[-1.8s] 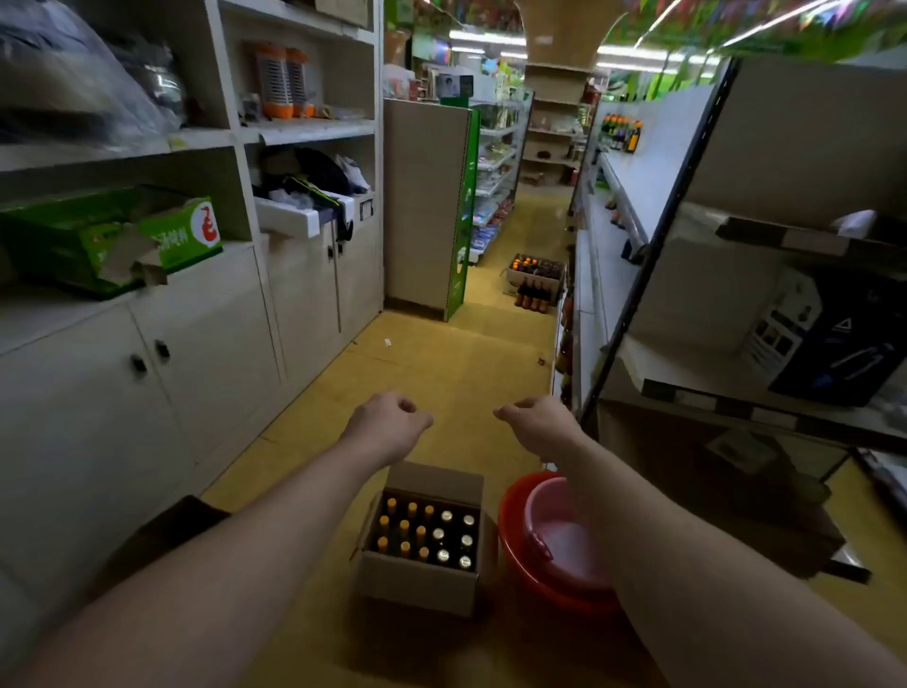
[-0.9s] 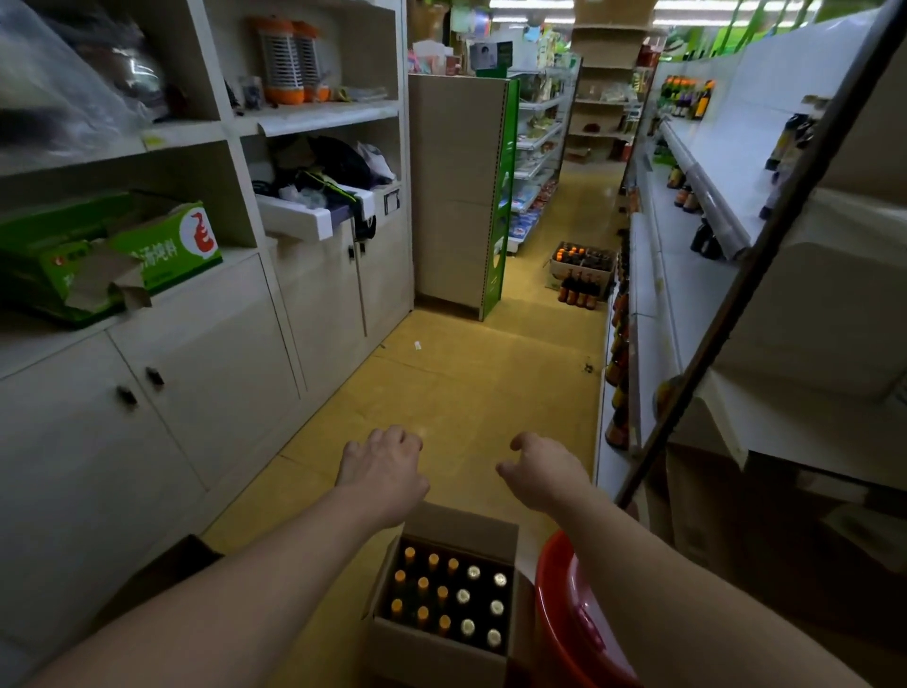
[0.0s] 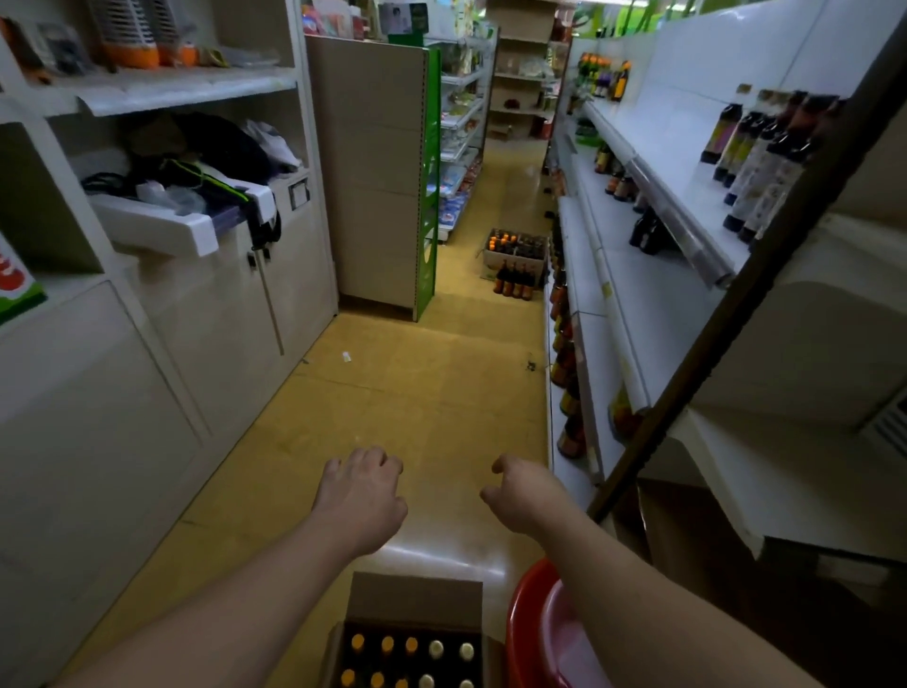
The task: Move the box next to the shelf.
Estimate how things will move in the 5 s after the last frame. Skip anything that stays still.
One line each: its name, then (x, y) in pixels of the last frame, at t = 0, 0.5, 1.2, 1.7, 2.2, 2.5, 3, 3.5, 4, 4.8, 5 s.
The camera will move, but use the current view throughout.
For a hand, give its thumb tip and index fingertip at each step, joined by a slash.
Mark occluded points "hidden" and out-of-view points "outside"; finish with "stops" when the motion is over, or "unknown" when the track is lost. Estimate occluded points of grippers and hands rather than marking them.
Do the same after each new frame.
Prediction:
open cardboard box of bottles: (411, 645) (411, 645) outside outside outside outside (388, 677) (346, 623) (343, 580) (417, 447) (428, 418)
dark soy sauce bottle with gold cap: outside outside outside outside outside outside (422, 675) (381, 623) (385, 571) (457, 419) (458, 388)
dark soy sauce bottle with gold cap: outside outside outside outside outside outside (456, 683) (424, 631) (424, 578) (486, 424) (484, 395)
dark soy sauce bottle with gold cap: (427, 682) (427, 682) (427, 682) (425, 684) (424, 679) (424, 679) (406, 637) (365, 581) (368, 536) (443, 400) (446, 371)
dark soy sauce bottle with gold cap: (466, 685) (466, 685) (466, 685) outside outside (449, 687) (435, 644) (403, 587) (403, 541) (470, 405) (471, 378)
left hand: (402, 489)/(397, 465) (372, 518)/(373, 501) (345, 659)/(328, 652) (343, 669)/(329, 683) (335, 679)/(330, 683) (331, 680)/(324, 687) (288, 648)/(272, 659) (214, 591)/(199, 596) (216, 547)/(209, 545) (339, 406)/(328, 412) (351, 372)/(345, 368)
right hand: (485, 484)/(498, 464) (473, 530)/(487, 522) (475, 664)/(487, 683) (475, 685)/outside outside outside (476, 650)/(482, 660) (455, 597)/(461, 605) (456, 546)/(457, 553) (505, 407)/(506, 413) (502, 385)/(506, 390)

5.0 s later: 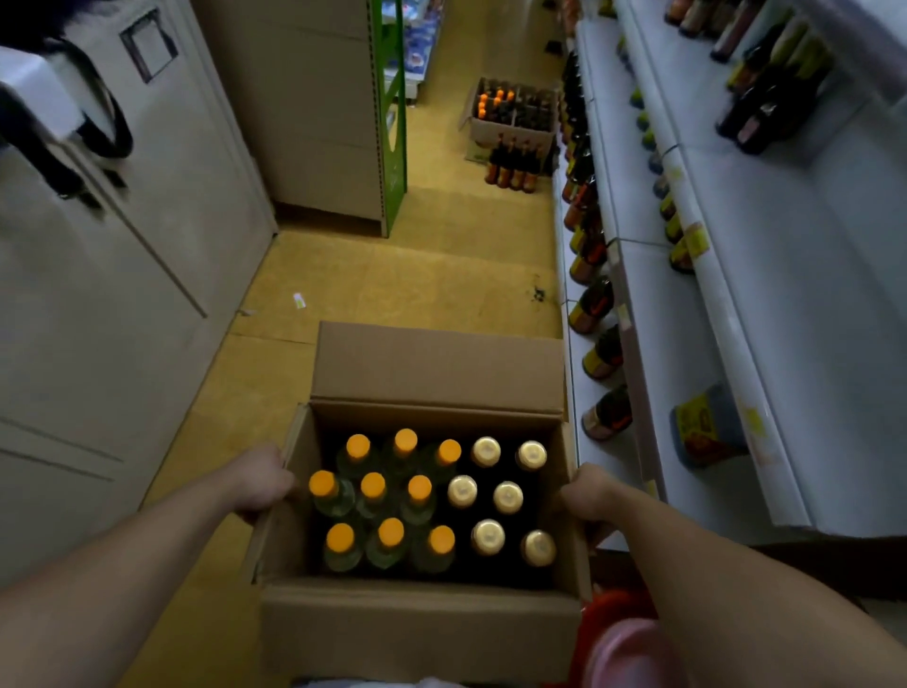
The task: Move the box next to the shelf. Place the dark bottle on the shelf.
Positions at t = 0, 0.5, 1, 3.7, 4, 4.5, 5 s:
open cardboard box of bottles: (428, 504) (426, 358) (455, 264) hidden (516, 174) (516, 179) (515, 181)
dark soy sauce bottle with gold cap: (488, 536) (471, 369) (504, 257) hidden (531, 173) (529, 178) (528, 181)
dark soy sauce bottle with gold cap: (537, 548) (513, 399) (534, 289) hidden (543, 192) (542, 197) (542, 200)
dark soy sauce bottle with gold cap: (462, 491) (455, 352) (481, 259) hidden (522, 181) (522, 185) (523, 189)
dark soy sauce bottle with gold cap: (507, 496) (492, 364) (511, 268) hidden (536, 181) (535, 186) (544, 188)
left hand: (285, 491)/(272, 495) (313, 332)/(301, 333) (347, 255)/(344, 247) unknown
right hand: (562, 507)/(568, 509) (541, 368)/(544, 377) (553, 265)/(557, 270) unknown

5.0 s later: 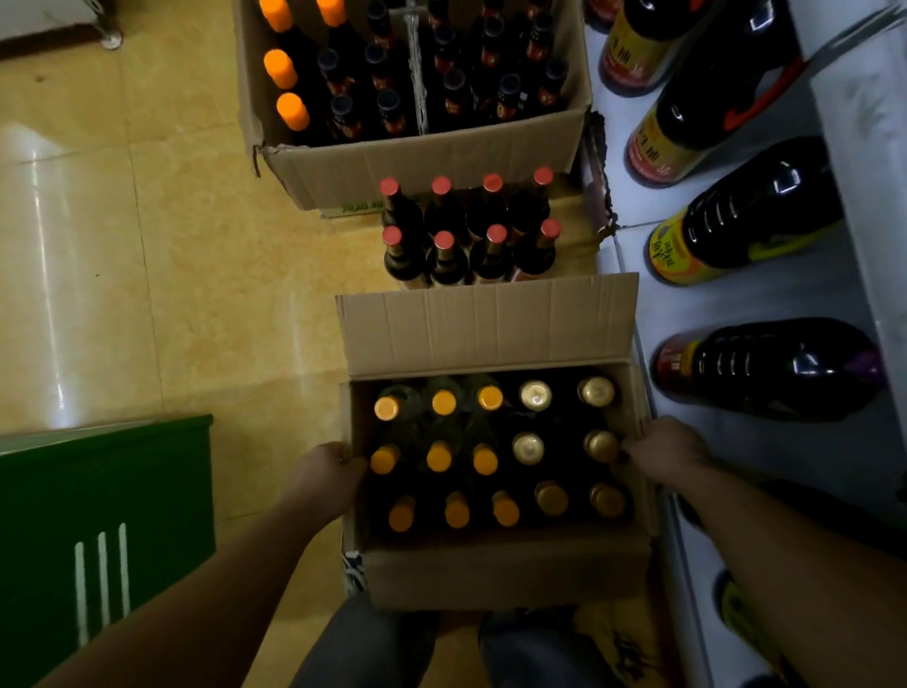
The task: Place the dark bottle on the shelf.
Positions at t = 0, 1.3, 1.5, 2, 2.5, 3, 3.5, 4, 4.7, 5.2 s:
dark soy sauce bottle with gold cap: (550, 498) (560, 506) (556, 506) (569, 517) outside hidden hidden hidden hidden hidden
dark soy sauce bottle with gold cap: (607, 499) (590, 491) (586, 491) (591, 495) (727, 595) hidden hidden hidden hidden hidden
left hand: (359, 460)/(355, 472) (545, 519)/(560, 476) (548, 506)/(561, 470) (563, 522)/(567, 481) outside/(744, 646) unknown
right hand: (622, 443)/(638, 458) (609, 506)/(605, 475) (612, 499)/(603, 481) (625, 515)/(620, 492) outside/(841, 654) unknown

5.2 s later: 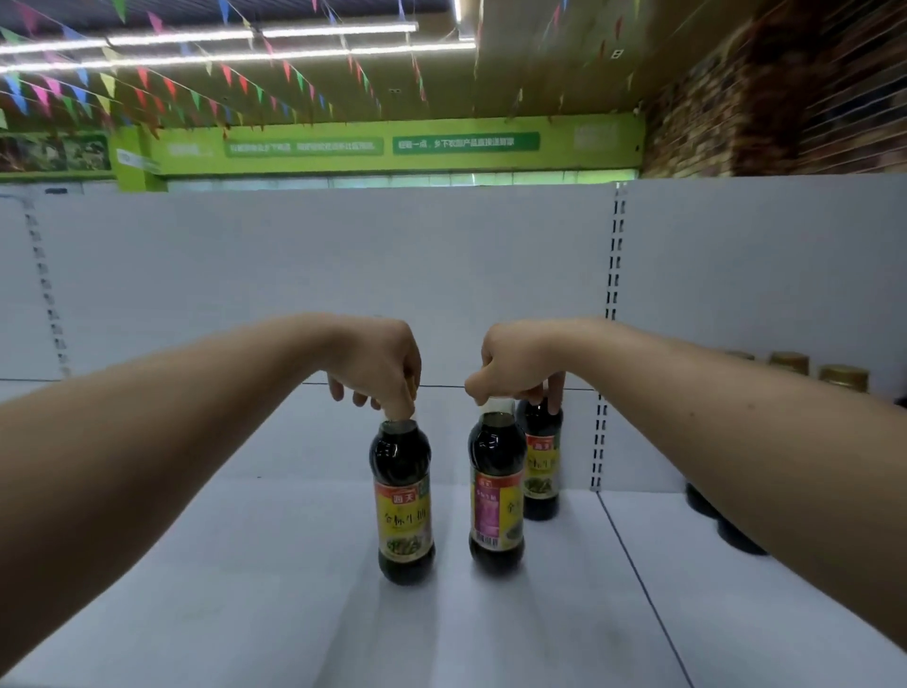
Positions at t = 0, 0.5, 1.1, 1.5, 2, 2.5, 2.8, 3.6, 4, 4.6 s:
dark soy sauce bottle with gold cap: (402, 496) (425, 463) (427, 462) (431, 453) (441, 440) (441, 437) (440, 438) (441, 438) (441, 437) (461, 462)
dark soy sauce bottle with gold cap: (496, 485) (492, 467) (491, 469) (487, 457) (489, 445) (489, 439) stops
dark soy sauce bottle with gold cap: (540, 457) (540, 457) (540, 457) (540, 457) (540, 457) (540, 457) (540, 457) (534, 443) (531, 438) (555, 448)
left hand: (402, 409)/(405, 403) (435, 393)/(434, 387) (432, 392)/(442, 381) (429, 385)/(443, 374) (439, 378)/(446, 368) (442, 376)/(451, 364) (445, 375)/(457, 357) (444, 375)/(460, 348) (439, 378)/(446, 348) (447, 504)/(426, 461)
right hand: (477, 394)/(512, 388) (478, 385)/(508, 385) (490, 398)/(504, 379) (481, 388)/(503, 375) (484, 378)/(501, 362) (486, 367)/(498, 358) (477, 376)/(501, 354) (526, 374)/(540, 363) (521, 378)/(539, 346) (495, 475)/(510, 481)

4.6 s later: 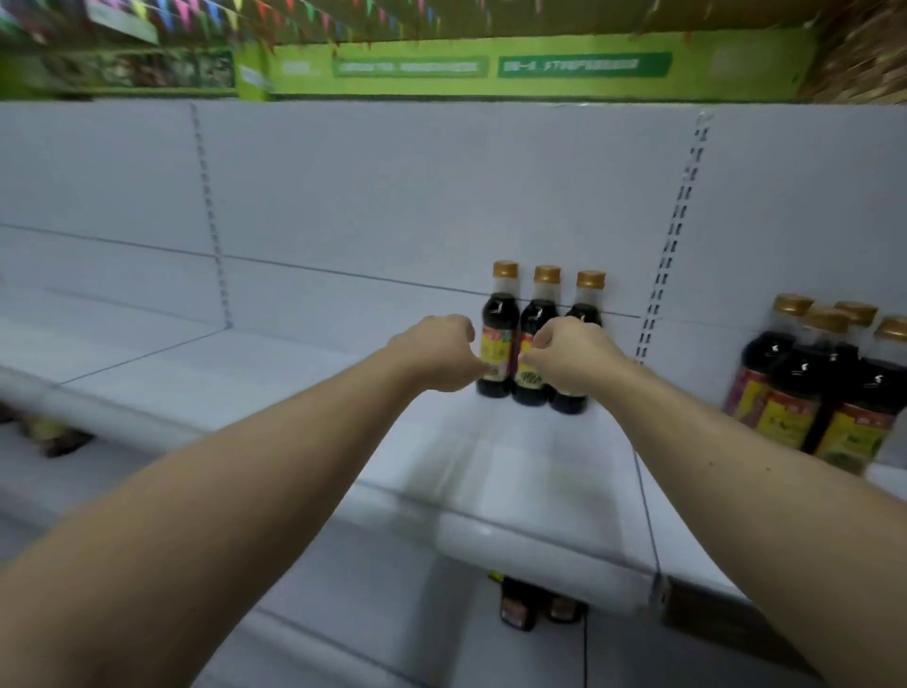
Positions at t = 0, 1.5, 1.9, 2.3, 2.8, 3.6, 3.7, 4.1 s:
left hand: (481, 364)/(471, 335) outside outside outside outside outside outside outside
right hand: (523, 353)/(536, 362) outside outside outside outside outside outside outside

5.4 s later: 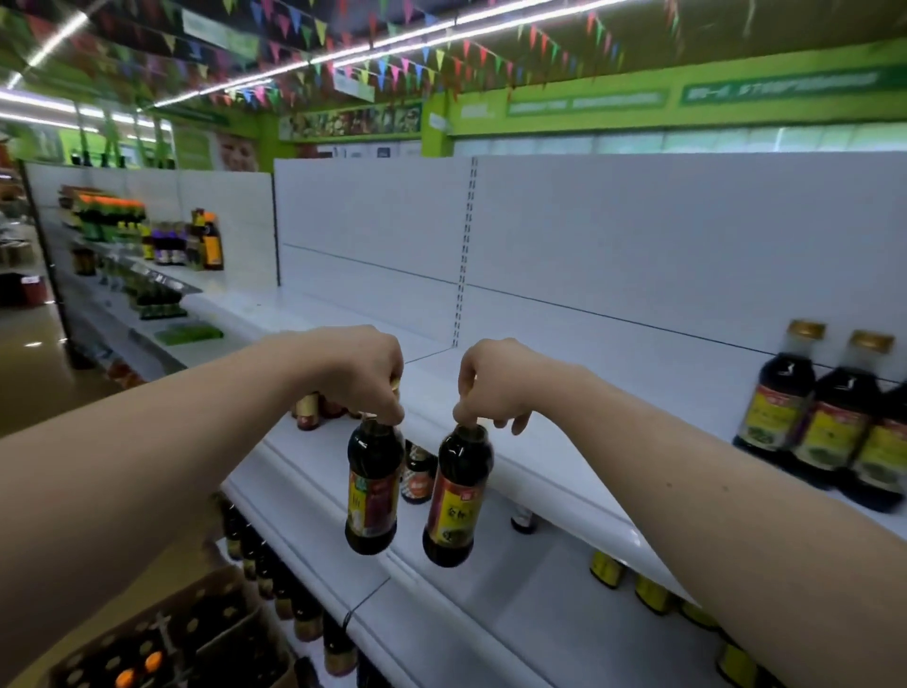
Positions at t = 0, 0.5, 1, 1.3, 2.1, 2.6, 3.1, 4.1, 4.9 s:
dark soy sauce bottle with gold cap: (373, 482) (594, 437) (805, 418) (837, 422) (866, 436) (862, 440) (872, 445) (897, 449) hidden
dark soy sauce bottle with gold cap: (458, 492) (687, 457) (905, 460) outside outside outside outside outside hidden
left hand: (396, 415)/(378, 404) (582, 347)/(567, 346) (787, 327)/(773, 330) (851, 346)/(826, 343) outside/(886, 364) outside/(885, 359) outside/(886, 356) (880, 398)/(846, 366) (478, 467)/(455, 456)
right hand: (465, 416)/(472, 402) (680, 356)/(679, 336) (886, 365)/(891, 348) outside outside outside outside outside (521, 467)/(515, 448)

